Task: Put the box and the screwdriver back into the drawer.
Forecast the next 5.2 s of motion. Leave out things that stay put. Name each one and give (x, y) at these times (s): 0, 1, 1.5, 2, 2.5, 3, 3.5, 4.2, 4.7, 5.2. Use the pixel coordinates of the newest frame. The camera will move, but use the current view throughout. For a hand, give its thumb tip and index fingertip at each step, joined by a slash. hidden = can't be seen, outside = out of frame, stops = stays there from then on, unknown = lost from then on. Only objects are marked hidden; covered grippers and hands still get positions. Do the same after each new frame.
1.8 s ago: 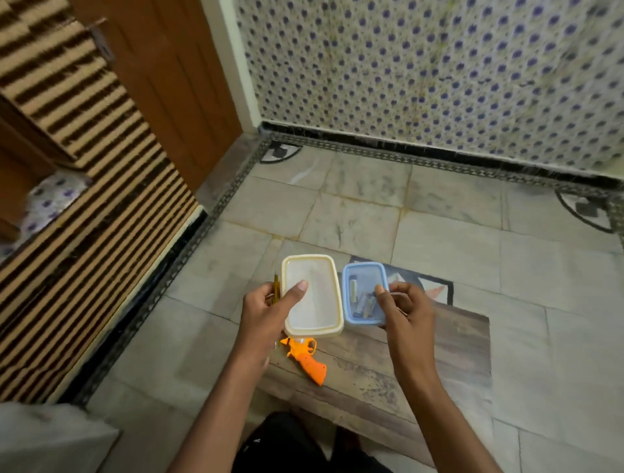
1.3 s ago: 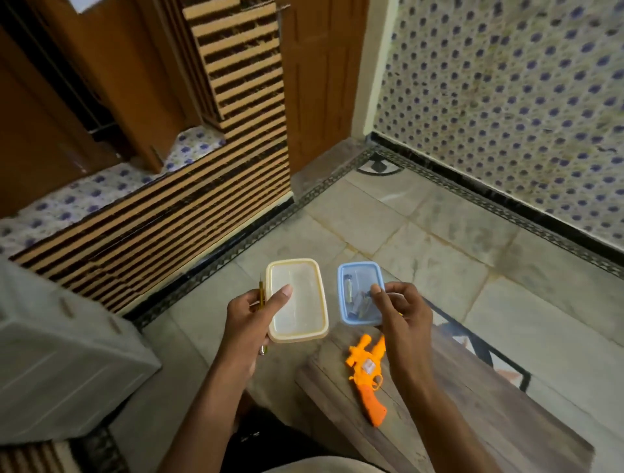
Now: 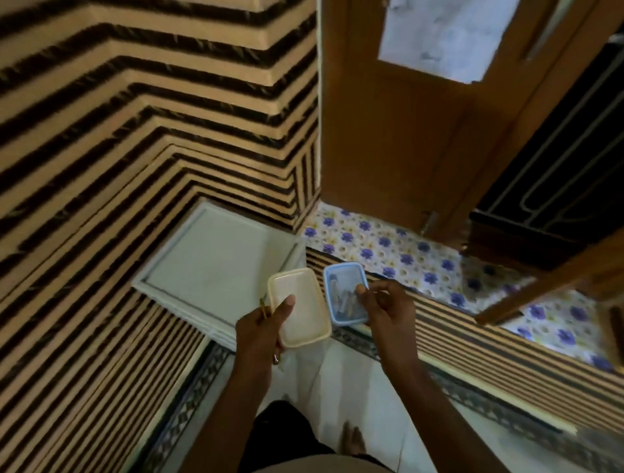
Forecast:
cream rectangular plastic box: (299, 307) (228, 267) stops
small blue plastic box with batteries: (346, 293) (246, 240) stops
yellow screwdriver: (264, 312) (200, 281) (193, 293) (210, 286) (223, 289) stops
ribbed drawer flap with orange handle: (287, 307) (287, 307) (287, 307) (287, 307) (287, 307) (287, 307) (297, 304) (294, 293) (285, 293) (287, 294)
left hand: (292, 300)/(287, 320) (219, 263)/(216, 280) (204, 300)/(203, 302) (212, 292)/(211, 297) (263, 330)/(243, 323) (259, 330)/(238, 321) (258, 330)/(237, 321) (260, 338)/(242, 324) (249, 316)/(239, 316) (223, 277)/(214, 284)
right hand: (362, 288)/(365, 295) (253, 234)/(255, 233) (258, 234)/(260, 235) (268, 242)/(274, 241) (299, 277)/(301, 277) (304, 321)/(292, 308) (335, 325)/(325, 320) (310, 285)/(305, 292) (292, 292)/(292, 284) (262, 236)/(263, 236)

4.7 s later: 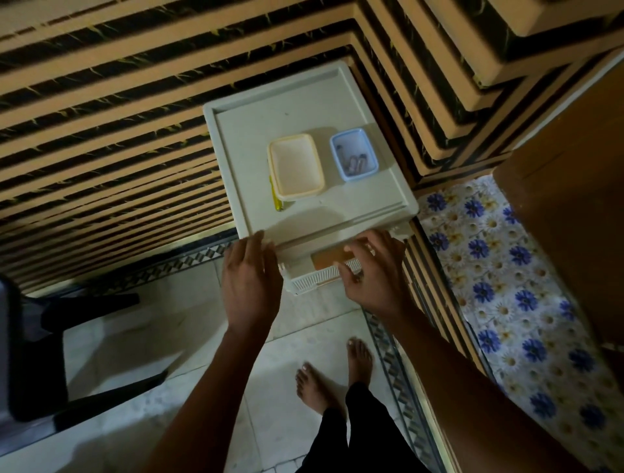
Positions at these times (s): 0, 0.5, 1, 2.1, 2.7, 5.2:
cream rectangular plastic box: (296, 166) (298, 165) (320, 210) (325, 261) hidden hidden
small blue plastic box with batteries: (354, 154) (354, 154) (385, 210) (360, 248) (364, 243) hidden
left hand: (269, 246)/(262, 234) (281, 175)/(268, 174) (299, 220)/(298, 223) (315, 270)/(305, 267) (317, 315)/(293, 300) unknown
right hand: (343, 260)/(352, 252) (370, 160)/(373, 162) (407, 223)/(406, 219) (369, 252)/(369, 249) (368, 253)/(378, 252) (358, 241)/(360, 218)

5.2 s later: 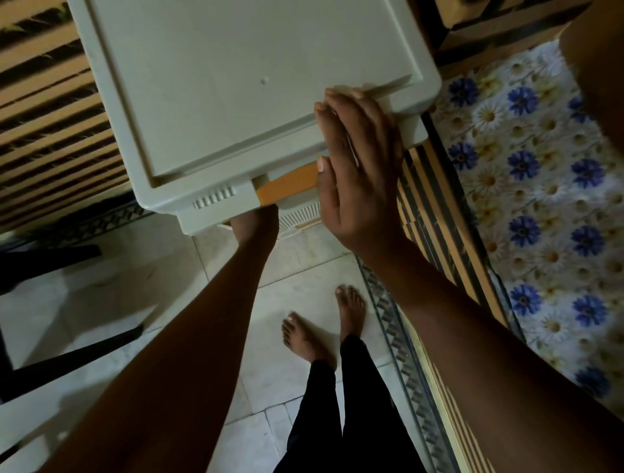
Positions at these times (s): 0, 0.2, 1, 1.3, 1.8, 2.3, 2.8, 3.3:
ribbed drawer flap with orange handle: (295, 179) (295, 179) (316, 187) (337, 233) (337, 246) (320, 204) (321, 187) (324, 184)
right hand: (332, 152)/(334, 108) (328, 163)/(334, 128) (322, 219)/(321, 195) (380, 323)/(379, 296) (369, 341)/(370, 322) (346, 288)/(340, 250) (282, 235)/(338, 201) (271, 216)/(312, 190)

